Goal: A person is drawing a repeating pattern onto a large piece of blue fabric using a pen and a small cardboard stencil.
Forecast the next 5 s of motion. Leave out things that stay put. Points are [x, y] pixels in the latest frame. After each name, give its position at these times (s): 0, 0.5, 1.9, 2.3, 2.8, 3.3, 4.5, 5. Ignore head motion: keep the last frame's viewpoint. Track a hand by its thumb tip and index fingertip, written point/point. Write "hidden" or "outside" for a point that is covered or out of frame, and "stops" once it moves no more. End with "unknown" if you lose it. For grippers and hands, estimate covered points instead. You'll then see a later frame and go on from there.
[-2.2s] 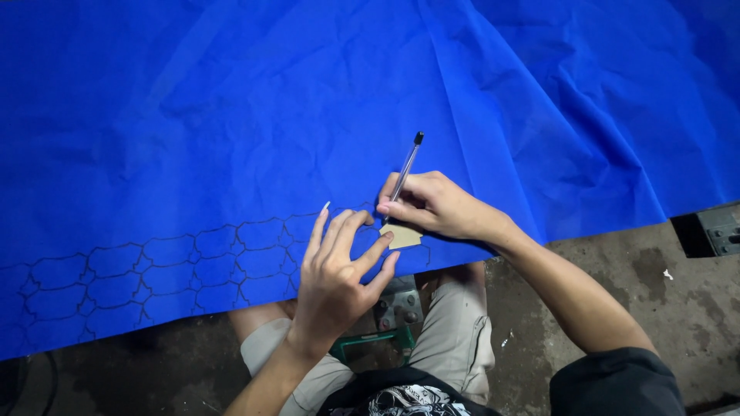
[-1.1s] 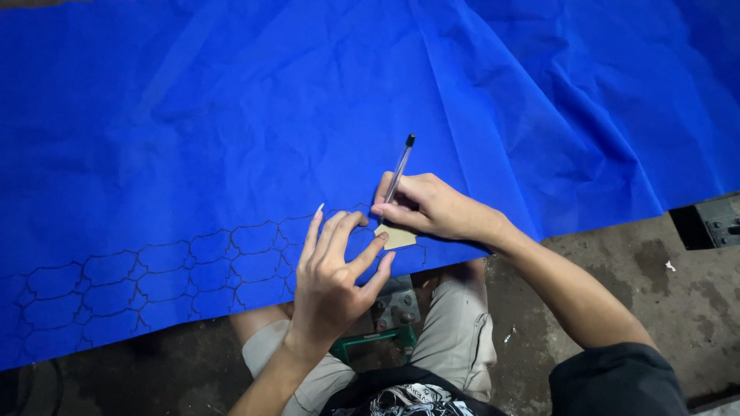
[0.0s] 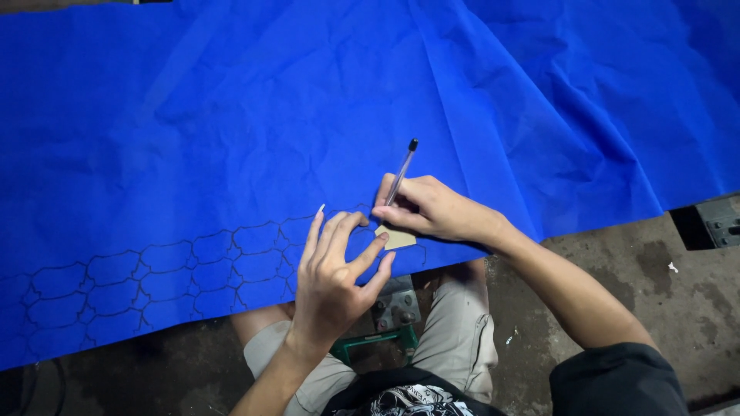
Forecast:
clear ballpoint pen with black cap: [398, 179] [447, 142] [435, 197] [432, 200] [432, 200] [433, 199] [437, 194] [429, 206]
small cardboard stencil: [395, 237] [395, 230] [362, 213] stops
left hand: [390, 250]/[387, 237] [393, 250]/[383, 232] [364, 226]/[351, 219] stops
right hand: [376, 215]/[380, 216] [404, 155]/[406, 158] [397, 217]/[395, 211] [395, 219]/[393, 213] [394, 218]/[395, 216] [392, 217]/[397, 215] [395, 215]/[399, 210] [390, 222]/[390, 220]

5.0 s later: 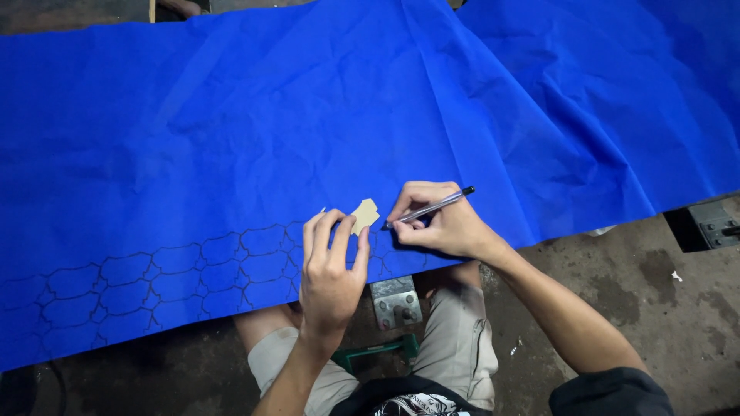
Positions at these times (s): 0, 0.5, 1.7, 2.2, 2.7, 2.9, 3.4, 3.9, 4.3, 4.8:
clear ballpoint pen with black cap: [429, 208] [428, 211] [425, 206] [427, 208] [428, 211] [423, 214] [430, 207] [435, 200] [496, 174] [470, 198]
right hand: [391, 224]/[391, 221] [391, 222]/[393, 223] [383, 227]/[389, 221] [384, 226]/[391, 225] [381, 226]/[391, 224] [380, 229]/[389, 229] [386, 224]/[392, 220] [395, 217]/[395, 214] [448, 179]/[444, 171] [424, 215]/[429, 211]

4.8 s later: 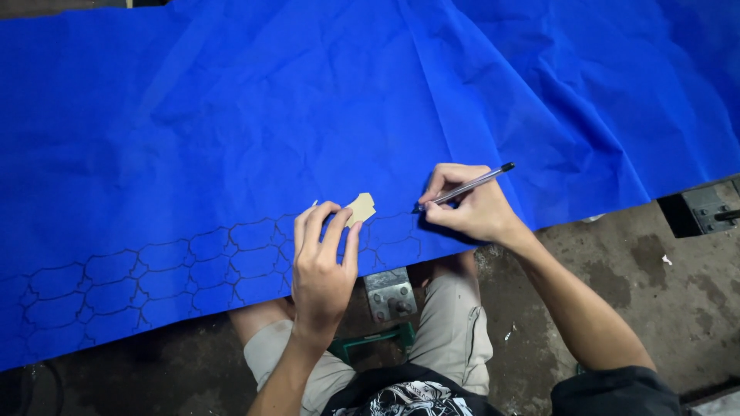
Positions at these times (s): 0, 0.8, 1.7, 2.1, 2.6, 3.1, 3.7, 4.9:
right hand: [417, 206]/[422, 201] [417, 207]/[423, 205] [418, 207]/[424, 206] [415, 208]/[425, 205] [416, 210]/[424, 208] [415, 207]/[425, 208] [416, 220]/[425, 220] [421, 208]/[430, 209]

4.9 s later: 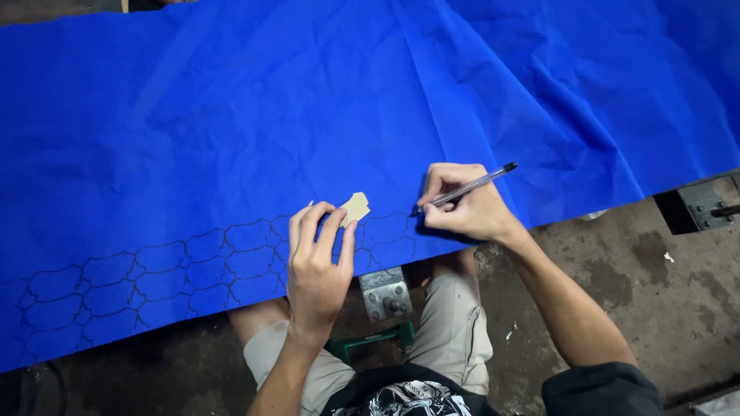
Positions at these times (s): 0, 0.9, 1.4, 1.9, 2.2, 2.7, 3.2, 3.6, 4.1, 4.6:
right hand: [417, 208]/[425, 208] [408, 205]/[411, 203] [407, 207]/[413, 206] [408, 205]/[415, 206] [409, 207]/[416, 207] [408, 206]/[418, 206] [412, 206]/[418, 206] [407, 207]/[410, 205] stops

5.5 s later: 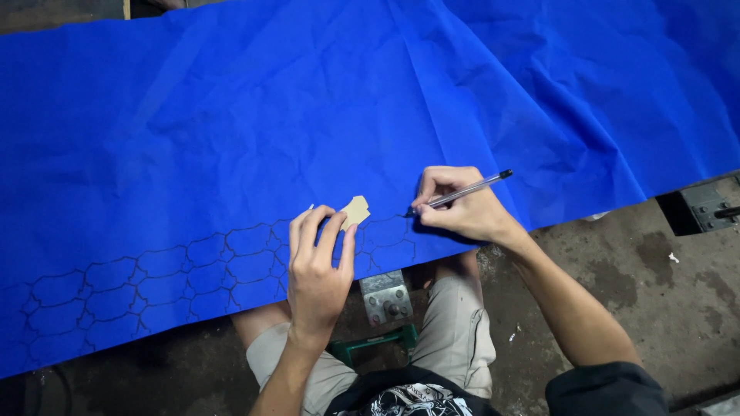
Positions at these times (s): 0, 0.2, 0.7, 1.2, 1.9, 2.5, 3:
clear ballpoint pen with black cap: [459, 193] [454, 197] [457, 198] [456, 205] [449, 207] [450, 209] [460, 196]

